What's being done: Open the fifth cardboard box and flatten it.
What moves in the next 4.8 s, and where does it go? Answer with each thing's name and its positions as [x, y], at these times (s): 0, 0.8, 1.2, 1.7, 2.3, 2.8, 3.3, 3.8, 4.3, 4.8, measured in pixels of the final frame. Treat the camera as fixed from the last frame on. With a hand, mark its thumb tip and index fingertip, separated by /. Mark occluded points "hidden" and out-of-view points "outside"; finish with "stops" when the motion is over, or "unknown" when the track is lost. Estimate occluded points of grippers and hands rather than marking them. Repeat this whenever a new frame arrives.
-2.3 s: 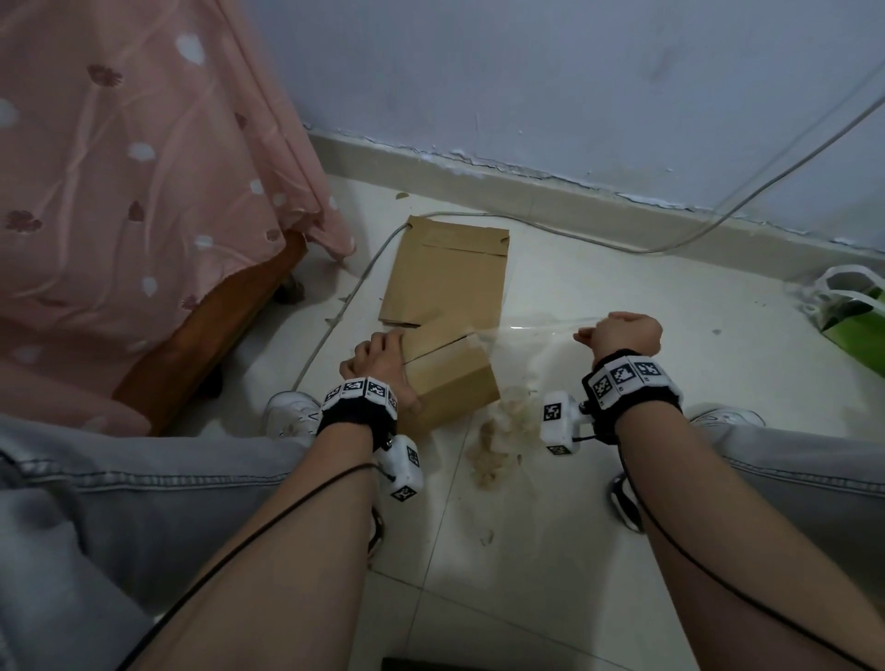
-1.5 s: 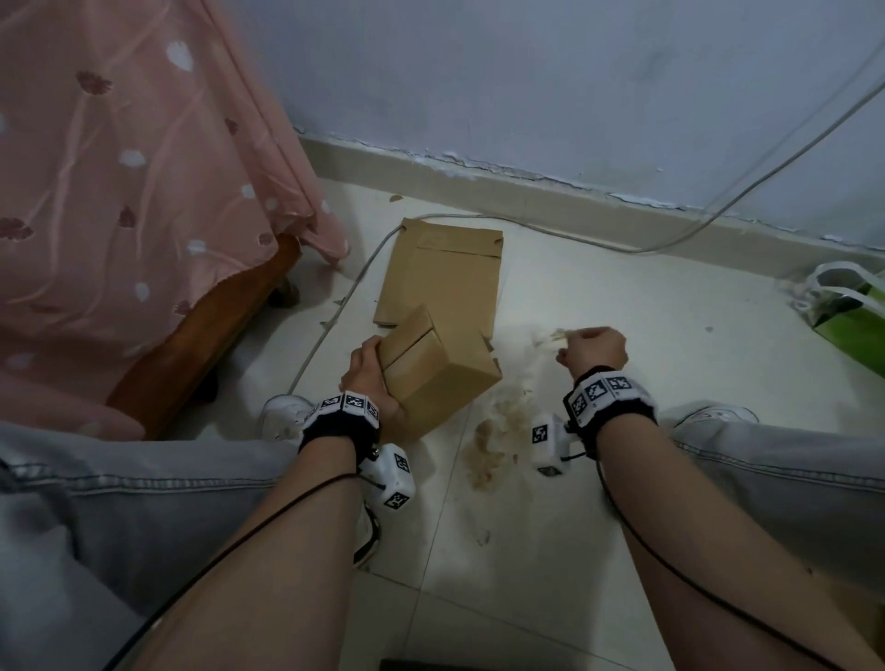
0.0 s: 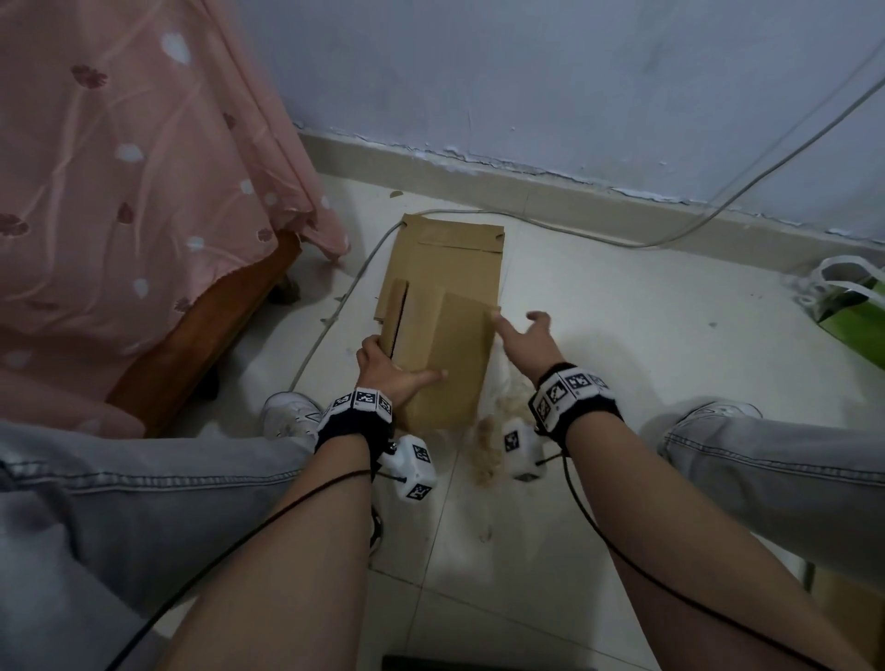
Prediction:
small brown cardboard box: [436, 356] [452, 357] [449, 359] [459, 339] [455, 329] [454, 341] [481, 329] [449, 336] [445, 336] [469, 324]
left hand: [442, 374]/[377, 339] [419, 336]/[427, 354] [408, 335]/[410, 340] [440, 311]/[444, 313] [443, 349]/[416, 366] [407, 352]/[393, 368] [442, 339]/[405, 295] [415, 341]/[395, 328] [404, 335]/[410, 363] [462, 341]/[433, 329]
right hand: [496, 312]/[531, 317] [448, 350]/[485, 337] [484, 374]/[477, 376] [500, 328]/[508, 311] [510, 317]/[512, 318] [512, 335]/[511, 333] [553, 313]/[550, 323] [519, 303]/[512, 318] [492, 327]/[525, 304] [511, 323]/[521, 300]

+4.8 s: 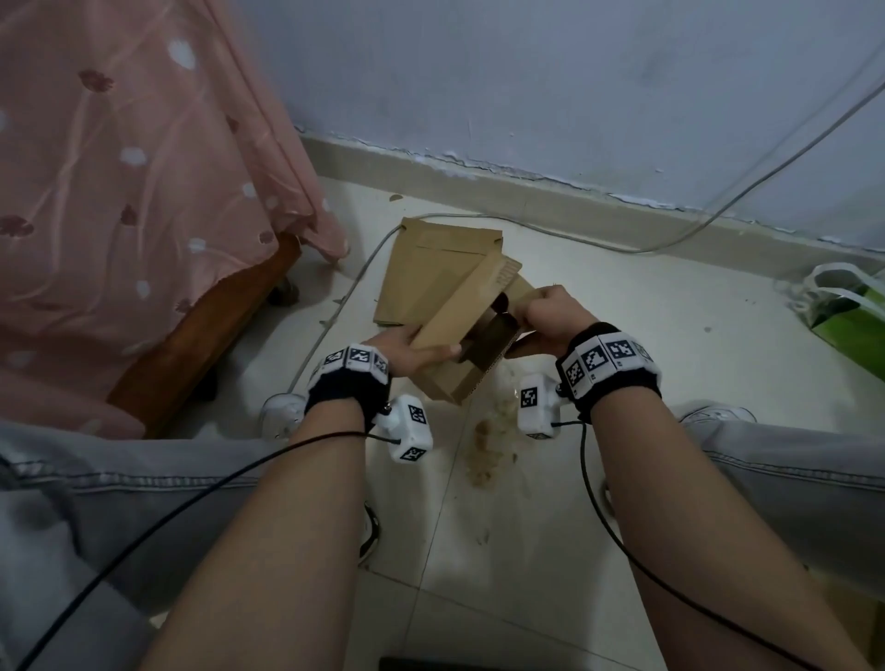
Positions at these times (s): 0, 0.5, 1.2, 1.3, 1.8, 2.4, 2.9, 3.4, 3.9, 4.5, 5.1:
small brown cardboard box: [467, 328] [453, 353] [467, 351] [470, 346] [458, 335] [467, 335] [466, 331] [465, 347] [459, 352] [479, 319] [459, 273]
left hand: [461, 344]/[432, 332] [417, 326]/[415, 335] [438, 323]/[426, 308] [438, 327]/[413, 324] [420, 354]/[409, 363] [389, 286]/[398, 320] [406, 342]/[395, 385] [416, 383]/[401, 419] [413, 375]/[384, 362] [403, 359]/[357, 374] [436, 338]/[411, 322]
right hand: [510, 327]/[519, 304] [519, 350]/[524, 359] [509, 359]/[525, 356] [511, 352]/[529, 351] [521, 344]/[523, 351] [545, 342]/[526, 336] [536, 325]/[518, 306] [539, 357]/[525, 335] [542, 347]/[551, 349] [530, 344]/[539, 338] [508, 315]/[513, 316]

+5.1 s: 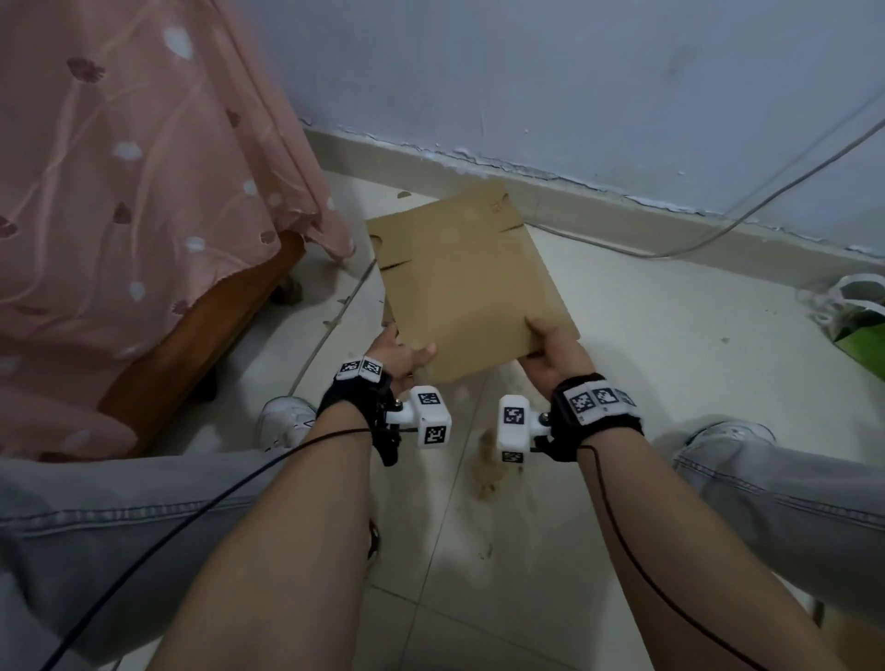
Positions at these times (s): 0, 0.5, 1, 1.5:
small brown cardboard box: [469, 281] [487, 283] [451, 272] [452, 273]
left hand: [443, 349]/[417, 330] [409, 342]/[406, 339] [396, 319]/[401, 326] [396, 328]/[400, 336]
right hand: [519, 326]/[524, 326] [514, 343]/[516, 347] [498, 313]/[497, 311] [509, 318]/[511, 326]

